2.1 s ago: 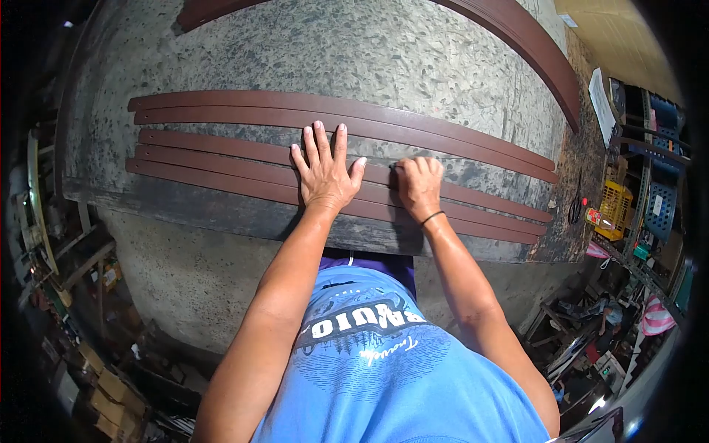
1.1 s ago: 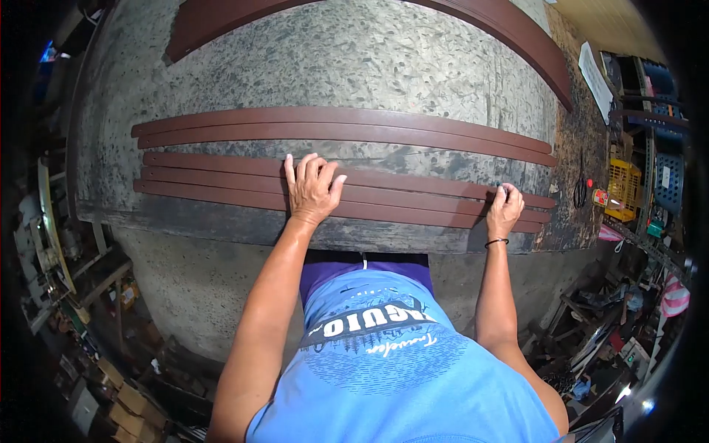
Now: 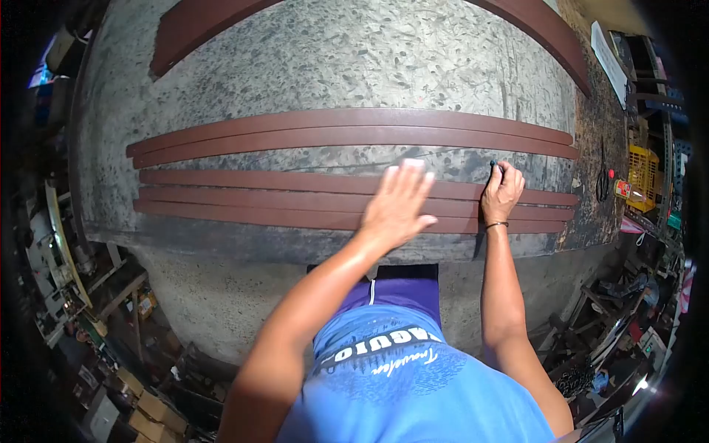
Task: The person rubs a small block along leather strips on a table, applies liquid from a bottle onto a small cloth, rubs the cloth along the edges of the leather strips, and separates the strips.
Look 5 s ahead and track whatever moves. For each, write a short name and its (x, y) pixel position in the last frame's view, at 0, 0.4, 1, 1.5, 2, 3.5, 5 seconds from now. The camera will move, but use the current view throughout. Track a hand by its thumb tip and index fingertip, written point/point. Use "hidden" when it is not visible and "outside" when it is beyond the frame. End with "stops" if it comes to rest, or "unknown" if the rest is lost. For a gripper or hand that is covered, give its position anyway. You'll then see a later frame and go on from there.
small dark block: (493, 165) (494, 165) (417, 188) (368, 180) (366, 178) (373, 181) (489, 180)
left hand: (434, 220)/(431, 174) (283, 187)/(260, 161) (335, 192)/(328, 175) (334, 190)/(326, 172) (334, 190)/(326, 173) (335, 189)/(326, 173) (377, 203)/(368, 167)
right hand: (497, 167)/(498, 163) (492, 165)/(497, 160) (418, 193)/(418, 187) (373, 184)/(370, 177) (371, 181)/(369, 176) (378, 182)/(377, 176) (490, 184)/(494, 178)

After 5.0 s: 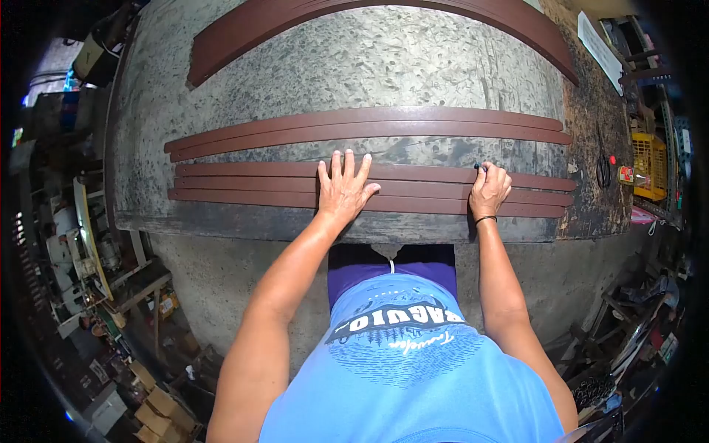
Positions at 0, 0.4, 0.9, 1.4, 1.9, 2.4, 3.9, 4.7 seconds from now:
small dark block: (479, 166) (477, 167) (477, 167) (477, 171) (486, 150) (497, 142) (482, 173) (390, 173)
long brown leather strip: (378, 172) (378, 172) (378, 172) (377, 164) (379, 148) (381, 140) (382, 171) (380, 179)
left hand: (375, 186)/(367, 156) (385, 187)/(380, 157) (336, 265)/(328, 272) (375, 186)/(363, 159) (368, 156)/(358, 150) (383, 174)/(370, 150) (360, 186)/(347, 158) (369, 180)/(365, 146)
right hand: (480, 170)/(484, 164) (479, 169)/(483, 163) (477, 169)/(481, 164) (477, 175)/(481, 168) (484, 154)/(488, 149) (499, 144)/(500, 139) (482, 175)/(486, 171) (390, 174)/(397, 173)

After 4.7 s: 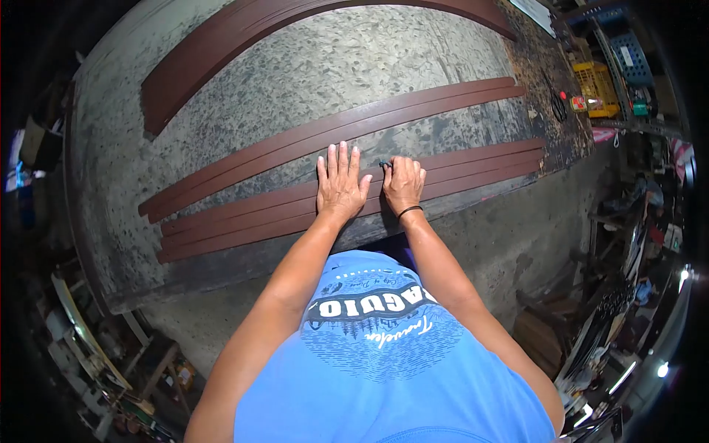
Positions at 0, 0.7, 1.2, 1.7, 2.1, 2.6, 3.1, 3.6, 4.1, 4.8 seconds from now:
small dark block: (384, 165) (390, 167) (390, 155) (391, 167) (392, 164) (400, 168) (380, 166) (393, 166) (378, 166) (381, 168)
left hand: (367, 177)/(355, 147) (368, 180)/(354, 149) (367, 180)/(353, 149) (367, 180)/(353, 149) (367, 174)/(347, 143) (362, 171)/(330, 154) unknown
right hand: (385, 166)/(391, 163) (391, 168)/(396, 166) (390, 157)/(397, 157) (398, 170)/(396, 162) (400, 164)/(394, 160) (406, 166)/(400, 163) (387, 165)/(381, 164) (397, 164)/(391, 163) (386, 165)/(380, 165) (389, 166)/(382, 166)

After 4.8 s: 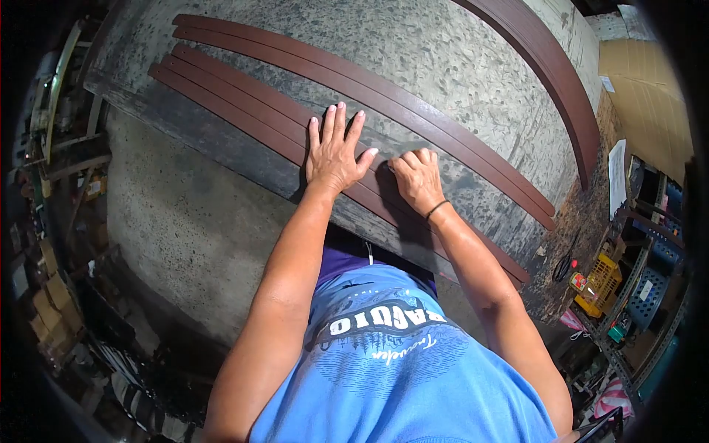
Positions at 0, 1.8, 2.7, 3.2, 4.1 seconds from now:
small dark block: (389, 165) (395, 167) (402, 174) (393, 165) (405, 167)
right hand: (397, 170)/(391, 164) (402, 172)/(397, 167) (406, 175)/(402, 170) (399, 172)/(396, 168) (411, 167)/(415, 164)

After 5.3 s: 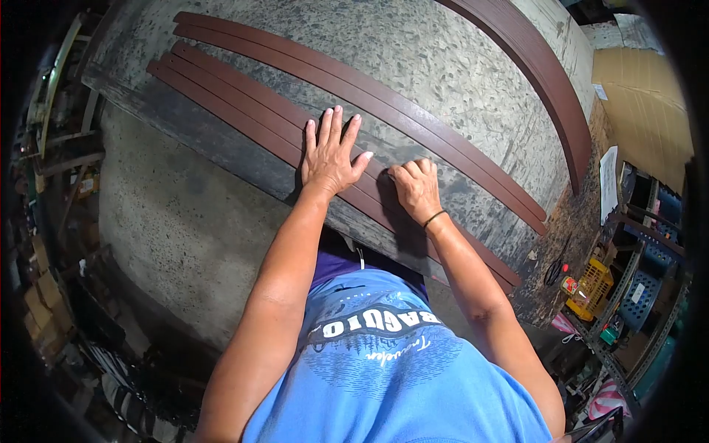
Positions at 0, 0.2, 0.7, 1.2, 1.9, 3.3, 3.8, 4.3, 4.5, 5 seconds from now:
small dark block: (389, 172) (385, 164) (394, 175) (387, 168) (384, 167) (470, 217) (457, 212) (392, 170) (394, 168) (391, 173)
right hand: (396, 177)/(390, 170) (392, 172)/(389, 167) (400, 178)/(394, 171) (397, 175)/(391, 168) (397, 176)/(389, 169) (468, 215)/(469, 212) (452, 212)/(456, 208) (393, 174)/(399, 172) stops

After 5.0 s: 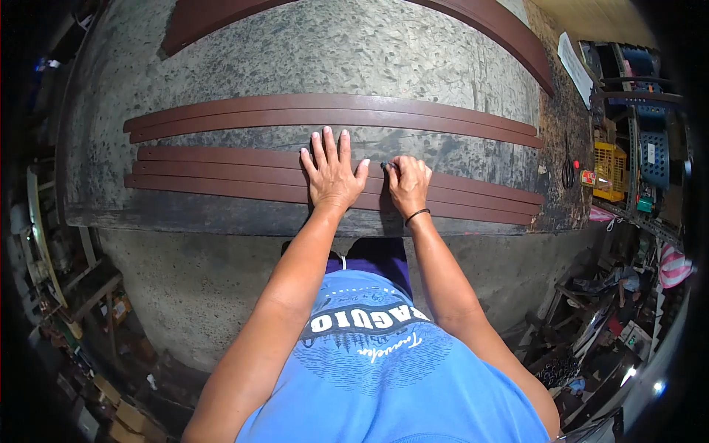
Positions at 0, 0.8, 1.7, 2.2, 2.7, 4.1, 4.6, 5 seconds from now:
small dark block: (385, 165) (386, 164) (397, 167) (378, 165) (394, 167) (403, 164) (387, 159) (399, 159)
right hand: (388, 166)/(394, 163) (386, 165)/(391, 163) (401, 168)/(398, 164) (392, 168)/(385, 165) (398, 168)/(392, 166) (407, 167)/(407, 162) (388, 163)/(392, 160) (395, 161)/(400, 158)

